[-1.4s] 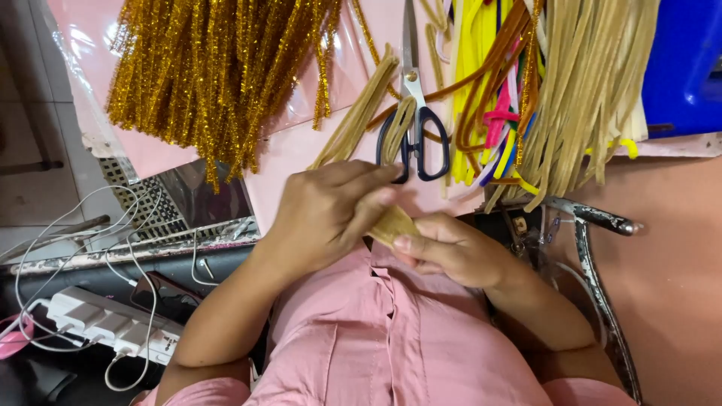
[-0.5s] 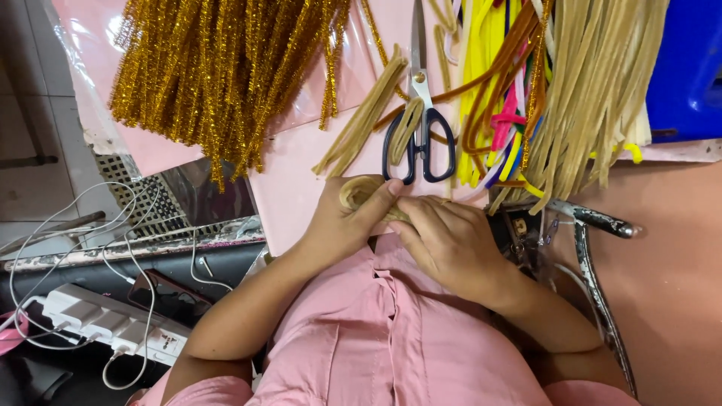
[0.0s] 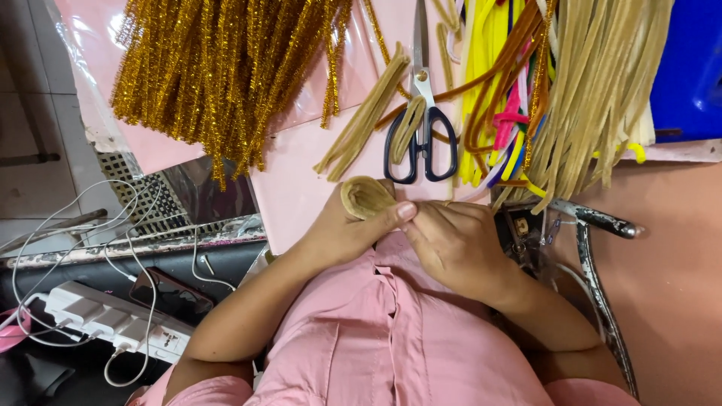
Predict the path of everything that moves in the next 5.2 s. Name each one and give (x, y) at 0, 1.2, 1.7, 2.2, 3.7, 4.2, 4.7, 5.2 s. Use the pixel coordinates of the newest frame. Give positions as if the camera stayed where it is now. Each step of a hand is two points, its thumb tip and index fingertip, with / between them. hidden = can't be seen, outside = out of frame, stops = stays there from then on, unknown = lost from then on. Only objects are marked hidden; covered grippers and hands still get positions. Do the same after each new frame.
tan pipe cleaner petal: (368, 198) (371, 211) (369, 205) (375, 210) (354, 203) (376, 232) (367, 213) (369, 218)
left hand: (413, 207)/(394, 225) (413, 211)/(400, 233) (412, 202)/(396, 230) (415, 223)/(405, 216) (388, 212)/(378, 199) (401, 244)/(399, 230) (389, 209)/(383, 202) (395, 228)/(385, 216)
right hand: (402, 216)/(406, 220) (410, 228)/(408, 230) (413, 230)/(412, 220) (415, 227)/(415, 221) (427, 219)/(427, 209) (412, 197)/(412, 200) (397, 229)/(396, 230) (396, 218)/(395, 216)

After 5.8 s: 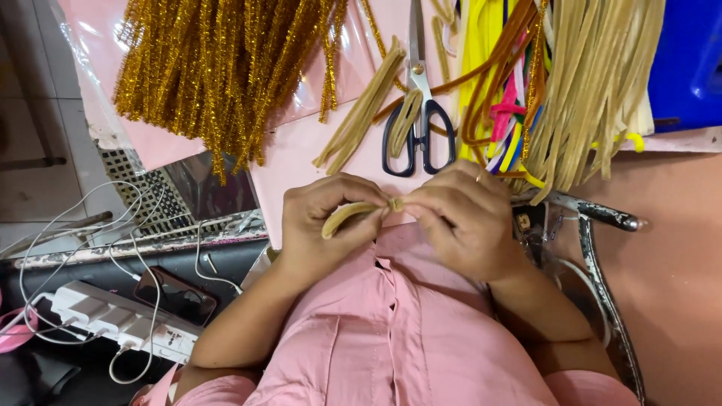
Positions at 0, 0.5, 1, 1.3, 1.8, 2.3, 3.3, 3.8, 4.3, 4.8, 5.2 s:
tan pipe cleaner petal: (357, 210) (363, 205) (364, 220) (353, 205) (361, 217) (365, 218) (356, 207) (357, 219) (376, 185) (381, 179) (372, 179)
left hand: (390, 210)/(386, 208) (390, 214)/(380, 202) (388, 206)/(381, 205) (386, 209)/(379, 200) (396, 216)/(392, 212) (394, 226)/(392, 220) (393, 216)/(389, 207) (396, 223)/(393, 219) (377, 173)/(374, 172) (366, 166)/(368, 153) (358, 163)/(354, 154)
right hand: (408, 197)/(404, 200) (398, 198)/(396, 204) (397, 202)/(394, 204) (400, 208)/(399, 204) (401, 200)/(401, 204) (402, 206)/(395, 233) (404, 211)/(395, 200) (401, 217)/(391, 210) (393, 207)/(398, 198) (398, 190)/(408, 211) (390, 190)/(400, 209)

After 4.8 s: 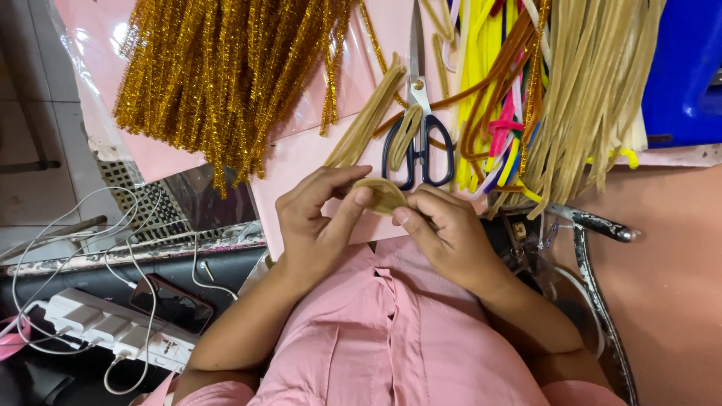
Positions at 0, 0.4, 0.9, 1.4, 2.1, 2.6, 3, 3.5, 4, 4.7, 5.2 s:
long tan pipe cleaner: hidden hidden hidden hidden hidden (627, 82) (425, 182) (399, 112) (389, 98) (343, 146) (351, 195)
left hand: (367, 184)/(369, 170) (359, 180)/(355, 172) (359, 185)/(353, 157) (343, 169)/(333, 140) (347, 167)/(344, 155) (352, 169)/(350, 158) (397, 210)/(391, 192) (298, 147)/(320, 166) (342, 165)/(364, 172) (312, 137)/(342, 153) (322, 159)/(327, 150)
right hand: (398, 206)/(408, 225) (391, 207)/(400, 224) outside unknown

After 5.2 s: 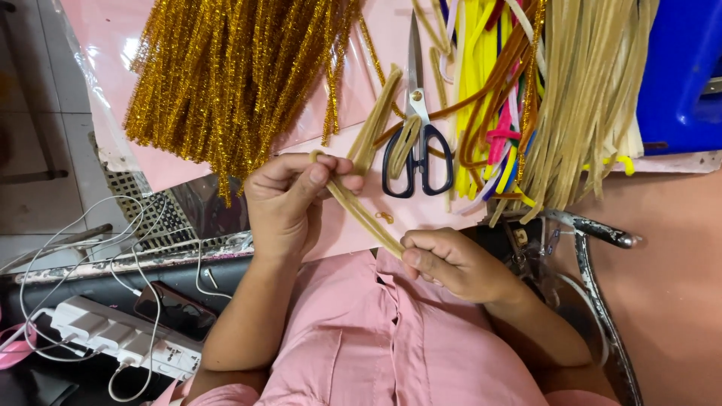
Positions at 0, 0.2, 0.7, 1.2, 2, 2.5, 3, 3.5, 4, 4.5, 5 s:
long tan pipe cleaner: (352, 203) (354, 209) (356, 207) (410, 193) (325, 140) (348, 147) stops
short tan pipe cleaner: hidden hidden hidden hidden (362, 155) (367, 148) (385, 169) (396, 179) (390, 185) (387, 202) (381, 225)
left hand: (324, 169)/(328, 160) (323, 173)/(318, 166) (319, 173)/(279, 169) (371, 244)/(379, 233) (307, 133)/(302, 124) (336, 174)/(332, 176) (364, 205)/(359, 185) (368, 199)/(364, 196) (381, 197)/(377, 196) (386, 194)/(390, 192) (382, 208)/(383, 190)
right hand: (404, 249)/(405, 275) (409, 251)/(410, 277) (420, 240)/(418, 263) (436, 154)/(434, 147) (392, 96)/(389, 89) (398, 109)/(395, 99) (417, 146)/(413, 123) (434, 179)/(415, 173) (402, 211)/(397, 231) (391, 226)/(387, 246) (387, 246)/(384, 271)

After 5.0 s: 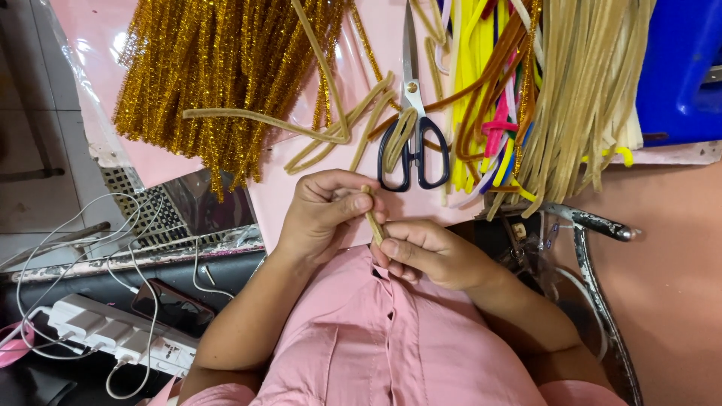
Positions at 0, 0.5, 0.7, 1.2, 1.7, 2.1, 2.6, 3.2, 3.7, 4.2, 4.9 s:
short tan pipe cleaner: (373, 217) (409, 157) (391, 152) stops
short tan pipe cleaner: (369, 130) (369, 130) (361, 146) (361, 161) (389, 162) (400, 175) (384, 202) (409, 161) hidden hidden hidden
short tan pipe cleaner: (323, 153) (323, 153) (323, 153) (323, 153) (323, 153) (323, 153) (323, 153) (329, 149) (393, 194) (391, 169) (399, 183)
left hand: (377, 201)/(378, 182) (331, 162)/(330, 153) (350, 188)/(335, 177) (324, 211)/(318, 218) (364, 201)/(360, 196) (388, 197)/(383, 194) (380, 193)/(404, 183) (326, 175)/(320, 160) (345, 230)/(345, 222) (367, 203)/(369, 199) (393, 195)/(391, 195)
right hand: (382, 239)/(379, 265) (412, 186)/(410, 211) (411, 174)/(409, 169) (419, 165)/(412, 125) (415, 193)/(411, 184) (387, 209)/(385, 220) (394, 226)/(391, 251) (415, 192)/(408, 210) (432, 177)/(425, 144) (414, 206)/(414, 197) (395, 210)/(397, 201)

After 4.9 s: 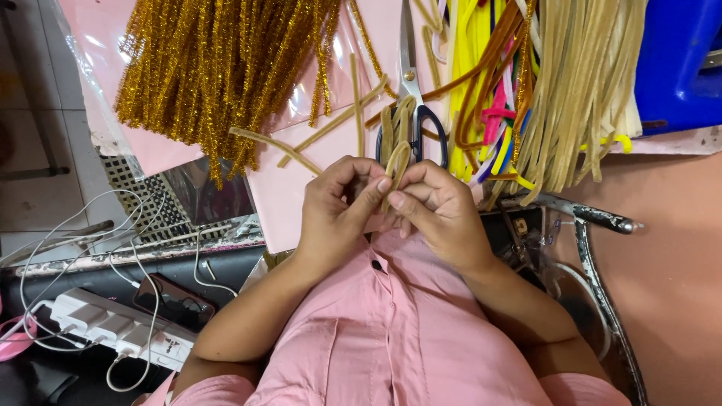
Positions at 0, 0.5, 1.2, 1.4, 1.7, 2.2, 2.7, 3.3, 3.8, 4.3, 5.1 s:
long tan pipe cleaner: (360, 151) (360, 151) (360, 151) (360, 151) (360, 151) (360, 151) (309, 152) (284, 146) stops
short tan pipe cleaner: (396, 167) (376, 192) (372, 193) (370, 204) (404, 162) hidden hidden hidden hidden hidden hidden
short tan pipe cleaner: (334, 123) (334, 123) (334, 123) (334, 123) (334, 123) (364, 104) outside (422, 161) (394, 145) (384, 174) (379, 180)
left hand: (390, 179)/(388, 180) (378, 179)/(382, 177) (367, 177)/(377, 152) (364, 177)/(376, 169) (337, 153)/(329, 125) (320, 123)/(320, 124) (280, 49)/(274, 43) (374, 192)/(384, 184) (379, 161)/(385, 147) (379, 164)/(386, 166) (377, 160)/(379, 156)
right hand: (392, 197)/(395, 188) (381, 219)/(375, 214) (381, 221)/(375, 241) (379, 228)/(375, 250) (408, 194)/(401, 208) (430, 166)/(442, 124) (428, 166)/(429, 140) (469, 140)/(459, 108) (390, 199)/(377, 221) (388, 209)/(384, 240) (393, 206)/(384, 233)

